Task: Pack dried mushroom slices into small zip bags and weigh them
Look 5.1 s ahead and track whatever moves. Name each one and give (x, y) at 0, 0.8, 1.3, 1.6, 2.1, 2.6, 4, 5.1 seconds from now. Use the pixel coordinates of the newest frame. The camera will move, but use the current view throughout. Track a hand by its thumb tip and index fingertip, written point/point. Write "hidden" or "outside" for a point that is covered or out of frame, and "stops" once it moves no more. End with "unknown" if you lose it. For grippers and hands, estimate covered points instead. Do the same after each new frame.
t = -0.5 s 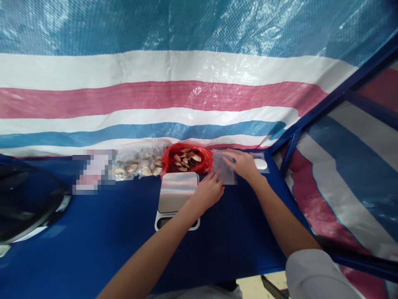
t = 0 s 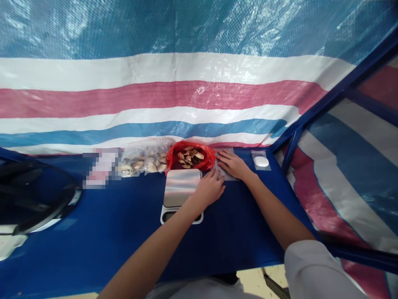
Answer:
clear zip bag for mushroom slices: (155, 159) (155, 159) (155, 159) (155, 159) (155, 159) (155, 159) (151, 158) (177, 191)
left hand: (224, 186)/(224, 178) (187, 182)/(190, 175) (160, 192)/(162, 180) (161, 192)/(162, 179) (162, 191)/(162, 178) (152, 185)/(155, 177) (151, 164)/(156, 157) (160, 199)/(161, 193)
right hand: (220, 163)/(216, 157) (217, 184)/(214, 176) (210, 188)/(209, 177) (210, 188)/(209, 176) (210, 188)/(209, 175) (213, 183)/(211, 172) (213, 180)/(212, 170) (195, 181)/(196, 170)

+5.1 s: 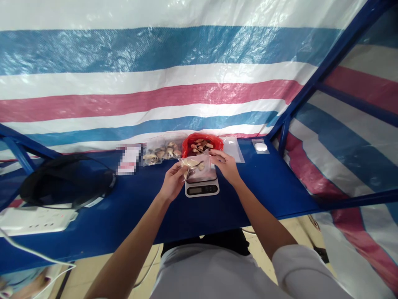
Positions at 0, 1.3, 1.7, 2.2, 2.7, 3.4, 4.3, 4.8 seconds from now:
clear zip bag for mushroom slices: (197, 167) (197, 167) (196, 165) (194, 164) (194, 165) (194, 165) (192, 164) (192, 155)
left hand: (189, 167)/(186, 166) (199, 159)/(198, 159) (198, 152)/(196, 158) (197, 153)/(195, 158) (197, 154)/(196, 158) (191, 154)/(187, 160) (185, 154)/(182, 154) (190, 160)/(192, 150)
right hand: (211, 158)/(210, 151) (198, 155)/(197, 153) (198, 154)/(197, 151) (198, 158)/(196, 158) (197, 157)/(195, 159) (203, 153)/(201, 156) (199, 153)/(199, 153) (198, 145)/(197, 148)

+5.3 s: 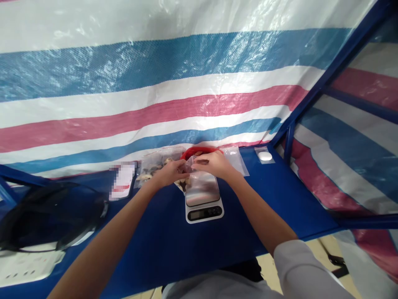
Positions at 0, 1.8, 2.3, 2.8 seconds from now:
clear zip bag for mushroom slices: (190, 174) (188, 149) stops

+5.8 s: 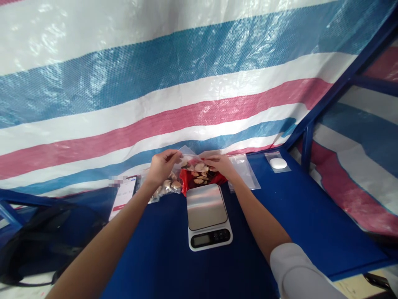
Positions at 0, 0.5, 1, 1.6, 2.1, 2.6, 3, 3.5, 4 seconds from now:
left hand: (181, 154)/(182, 157) (179, 163)/(178, 164) (177, 159)/(177, 162) (181, 157)/(182, 158) (180, 154)/(181, 156) (179, 152)/(180, 155) (181, 158)/(180, 160) (178, 159)/(178, 161) (176, 158)/(179, 158)

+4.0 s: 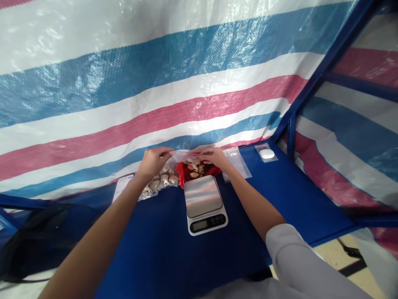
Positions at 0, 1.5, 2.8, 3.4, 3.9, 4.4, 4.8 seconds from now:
clear zip bag for mushroom slices: (186, 157) (183, 154) (181, 153) (181, 153) (191, 172) (193, 178) (193, 179)
left hand: (172, 153)/(174, 154) (173, 147)/(175, 151) (171, 145)/(171, 149) (167, 149)/(169, 155) (175, 170)/(178, 172) (181, 180)/(183, 181) (179, 182)/(177, 172)
right hand: (199, 157)/(199, 157) (196, 155)/(195, 156) (195, 154)/(196, 157) (198, 150)/(199, 150) (204, 164)/(206, 160) (206, 171)/(207, 168) (205, 171)/(206, 168)

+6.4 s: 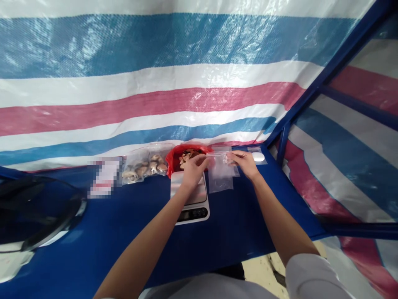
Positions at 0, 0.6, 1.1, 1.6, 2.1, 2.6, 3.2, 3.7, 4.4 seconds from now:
clear zip bag for mushroom slices: (220, 172) (225, 160) (227, 162) stops
left hand: (211, 159)/(210, 159) (228, 177)/(227, 175) (228, 179)/(226, 177) (226, 182)/(225, 174) (228, 180)/(224, 176) (181, 186)/(183, 179) (168, 191)/(167, 178) (168, 191)/(167, 179) (147, 173)/(148, 162)
right hand: (228, 155)/(226, 154) (227, 146)/(227, 146) (225, 155)/(222, 151) (221, 163)/(217, 157) (225, 162)/(219, 157) (217, 184)/(214, 179) (213, 187)/(210, 177) (213, 187)/(210, 177) (215, 178)/(213, 170)

